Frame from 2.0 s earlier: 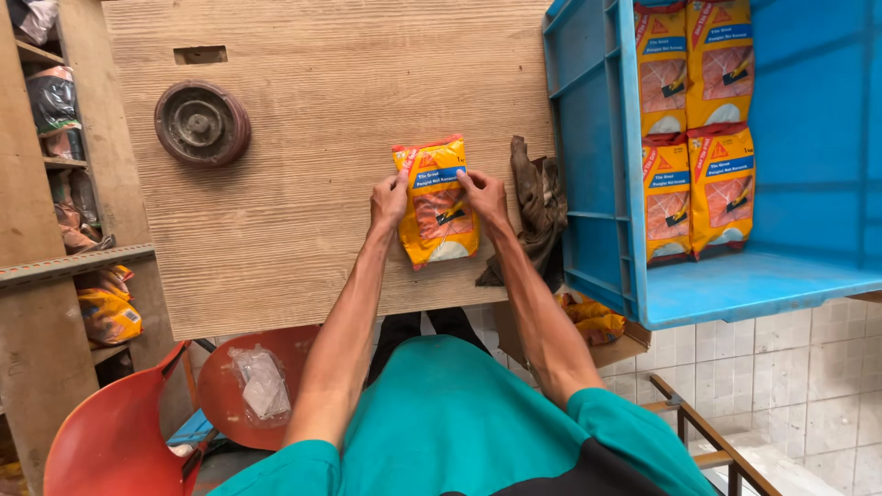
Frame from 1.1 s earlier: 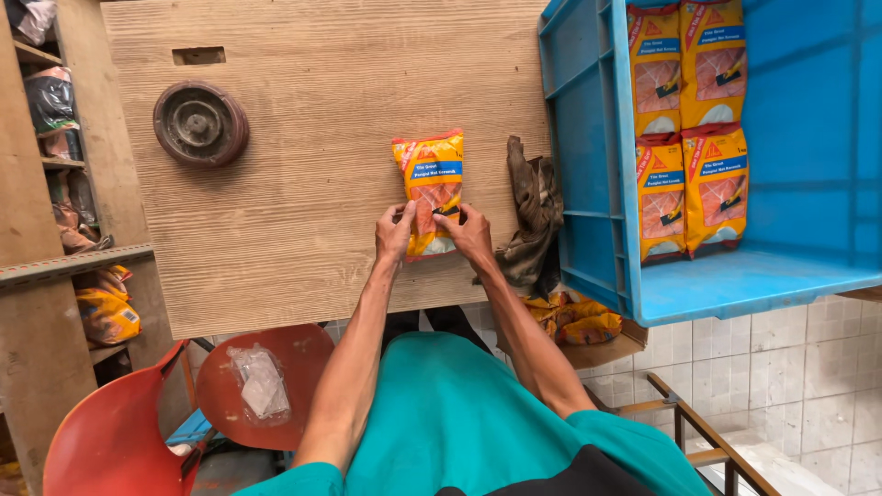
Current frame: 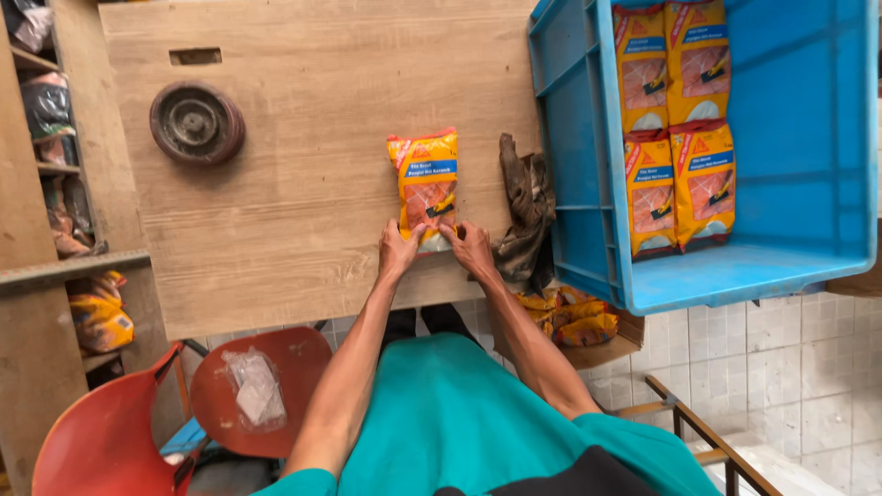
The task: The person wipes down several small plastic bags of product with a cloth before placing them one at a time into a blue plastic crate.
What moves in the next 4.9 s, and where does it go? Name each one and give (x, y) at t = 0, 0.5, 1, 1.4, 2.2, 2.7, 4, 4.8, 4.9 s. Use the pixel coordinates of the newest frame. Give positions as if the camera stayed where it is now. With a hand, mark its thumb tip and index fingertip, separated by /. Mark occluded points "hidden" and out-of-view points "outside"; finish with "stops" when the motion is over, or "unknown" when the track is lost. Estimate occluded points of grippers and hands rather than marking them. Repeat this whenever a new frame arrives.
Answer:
left hand: (426, 229)/(408, 232) (415, 201)/(399, 207) (434, 232)/(408, 222) (413, 162)/(398, 171) (409, 170)/(396, 179) (407, 195)/(399, 204) (416, 253)/(402, 248) (429, 176)/(422, 144) (428, 171)/(423, 140)
right hand: (438, 231)/(451, 237) (430, 223)/(448, 214) (435, 232)/(451, 224) (438, 183)/(454, 187) (439, 179)/(453, 184) (451, 195)/(454, 206) (443, 245)/(458, 238) (425, 179)/(432, 149) (424, 174)/(430, 143)

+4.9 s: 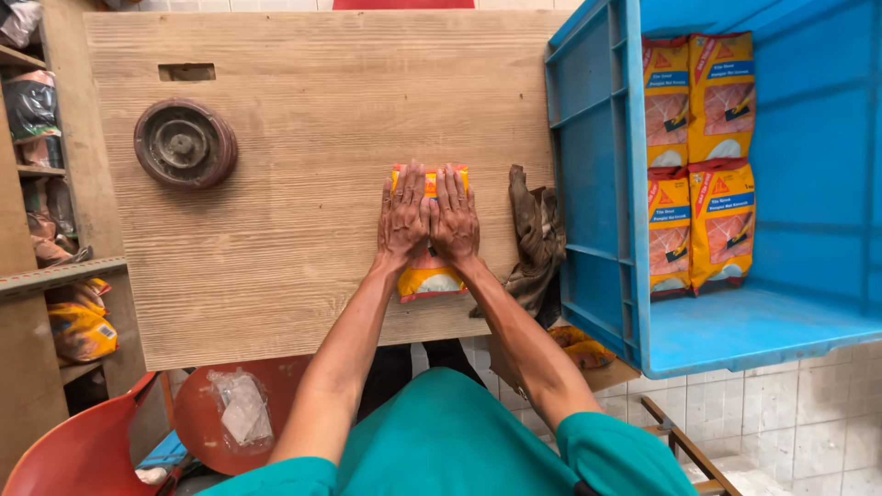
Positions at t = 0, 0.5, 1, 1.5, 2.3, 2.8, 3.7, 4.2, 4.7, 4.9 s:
left hand: (432, 200)/(428, 167) (442, 183)/(431, 149) (436, 206)/(439, 173) (432, 231)/(436, 178) (438, 240)/(438, 184) (422, 214)/(440, 186) (415, 215)/(392, 203) (410, 223)/(404, 228) (416, 255)/(412, 257) (411, 264)/(408, 271)
right hand: (428, 204)/(436, 172) (425, 184)/(439, 150) (426, 203)/(427, 170) (432, 218)/(423, 197) (425, 241)/(420, 196) (436, 219)/(421, 194) (449, 223)/(470, 212) (453, 227)/(459, 232) (446, 264)/(455, 264) (449, 275)/(458, 277)

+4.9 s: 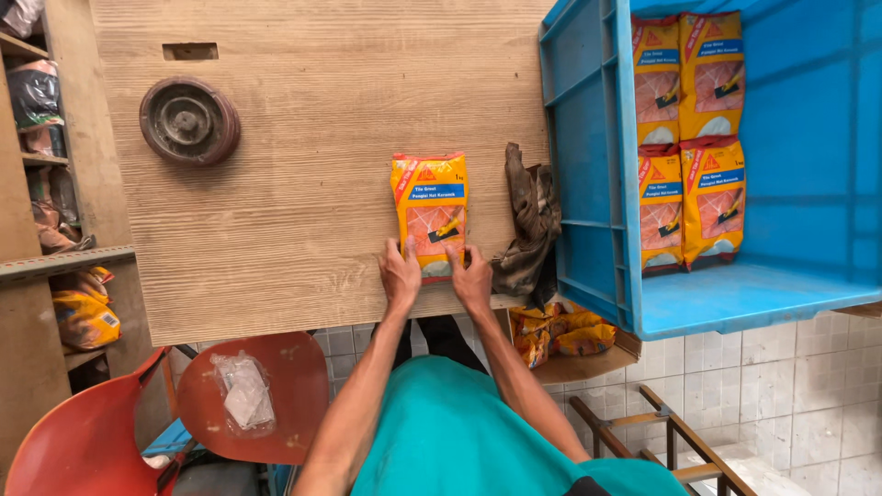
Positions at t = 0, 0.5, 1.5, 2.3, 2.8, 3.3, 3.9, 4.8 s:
orange tile grout bag: (430, 216) (432, 217) (431, 222) (433, 220) (431, 216) (430, 209) (431, 219) (428, 239)
left hand: (409, 244)/(407, 252) (405, 234)/(406, 241) (400, 165)/(404, 182) (396, 152)/(399, 169) (396, 201)/(402, 215) (395, 236)/(401, 250) (402, 226)/(398, 236) (410, 214)/(421, 212)
right hand: (447, 255)/(455, 258) (451, 240)/(460, 256) (453, 167)/(462, 183) (468, 157)/(464, 177) (458, 203)/(459, 210) (461, 236)/(463, 242) (453, 228)/(461, 247) (416, 266)/(437, 237)

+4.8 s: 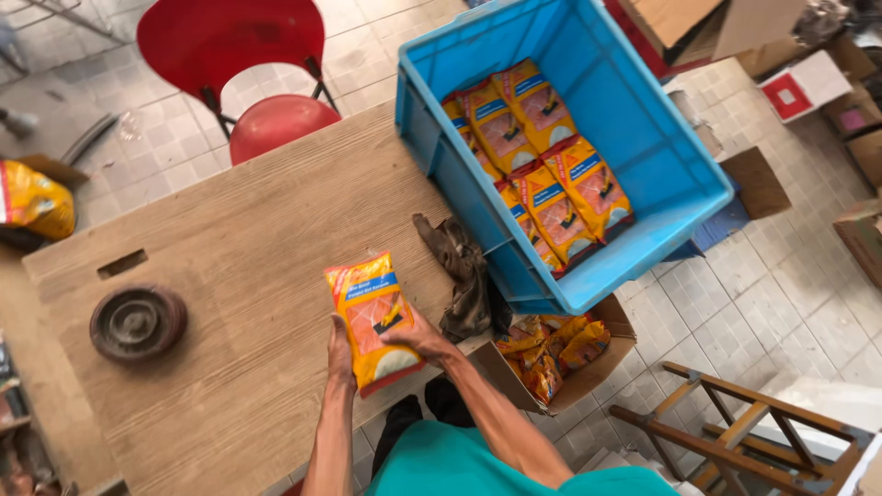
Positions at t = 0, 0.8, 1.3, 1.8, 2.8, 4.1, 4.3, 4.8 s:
orange tile grout bag: (373, 321) (539, 242) (594, 124) (492, 122) (461, 148) stops
left hand: (346, 308)/(360, 303) (499, 298)/(482, 160) (567, 99)/(599, 87) (485, 110)/(521, 98) (476, 137)/(469, 98) (499, 129)/(495, 119) (476, 166)/(490, 152) (419, 417)/(426, 385)
right hand: (373, 348)/(382, 316) (578, 307)/(573, 235) (623, 172)/(612, 111) (509, 160)/(502, 121) (485, 168)/(488, 140) (492, 178)/(492, 173) (513, 185)/(514, 178) (520, 393)/(524, 373)

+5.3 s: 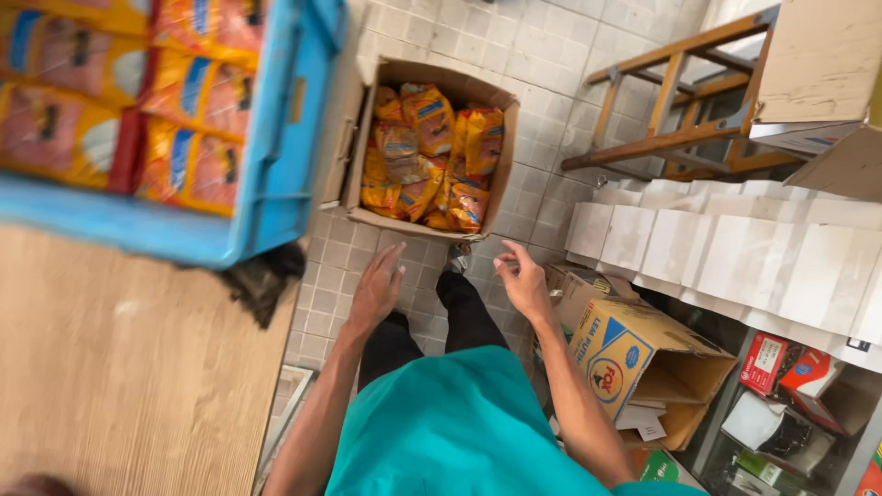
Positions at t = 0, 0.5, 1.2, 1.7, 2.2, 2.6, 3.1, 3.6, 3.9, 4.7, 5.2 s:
orange tile grout bag: (473, 143) (473, 143) (476, 140) (459, 156) (485, 220) (416, 301) (200, 368) (153, 338) (161, 338) (148, 345) (159, 335)
dark brown cloth: (262, 280) (262, 280) (262, 280) (262, 280) (262, 280) (262, 280) (262, 280) (262, 280) (262, 280) (262, 280) (212, 248)
left hand: (402, 277)/(405, 253) (454, 166)/(456, 155) (486, 128)/(480, 123) (450, 143)/(439, 135) (466, 215)/(448, 207) (353, 318)/(350, 306) (126, 368)/(118, 371) (111, 374)/(78, 375) (136, 378)/(116, 376) (133, 382)/(85, 356) (156, 363)/(125, 337)
right hand: (500, 271)/(505, 252) (478, 176)/(489, 172) (487, 150)/(481, 169) (517, 159)/(503, 178) (543, 235)/(531, 230) (479, 289)/(466, 273) (195, 402)/(190, 365) (160, 354)/(145, 328) (127, 348)/(97, 325) (162, 357)/(125, 346) (180, 305)/(145, 290)

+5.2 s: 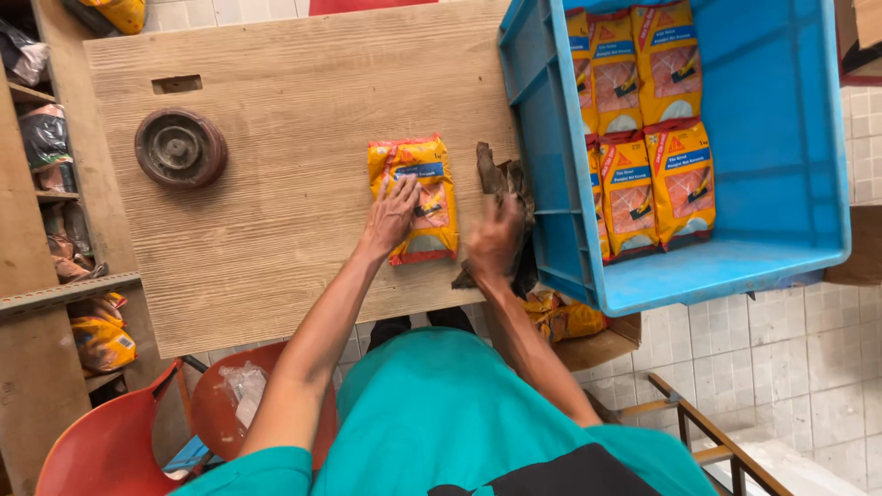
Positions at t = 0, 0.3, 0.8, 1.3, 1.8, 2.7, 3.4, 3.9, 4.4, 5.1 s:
orange tile grout bag: (415, 198) (413, 199) (407, 200) (408, 211) (403, 212) (408, 196) (406, 204) stops
dark brown cloth: (506, 214) (489, 211) (456, 168) (423, 179) (416, 180) (416, 212) (418, 198) (426, 190) (439, 186) (423, 171)
left hand: (411, 218)/(425, 187) (424, 222)/(402, 186) (425, 251)/(404, 195) (416, 255)/(404, 217) (409, 258)/(393, 223) (388, 266)/(363, 223) (391, 267)/(370, 210) (392, 266)/(375, 203) (386, 240)/(383, 199) (381, 238)/(384, 205)
right hand: (477, 225)/(487, 200) (483, 231)/(494, 202) (419, 183)/(416, 154) (387, 218)/(381, 195) (383, 218)/(379, 194) (379, 254)/(376, 232) (383, 220)/(381, 186) (388, 211)/(388, 177) (393, 187)/(411, 160) (382, 178)/(396, 145)

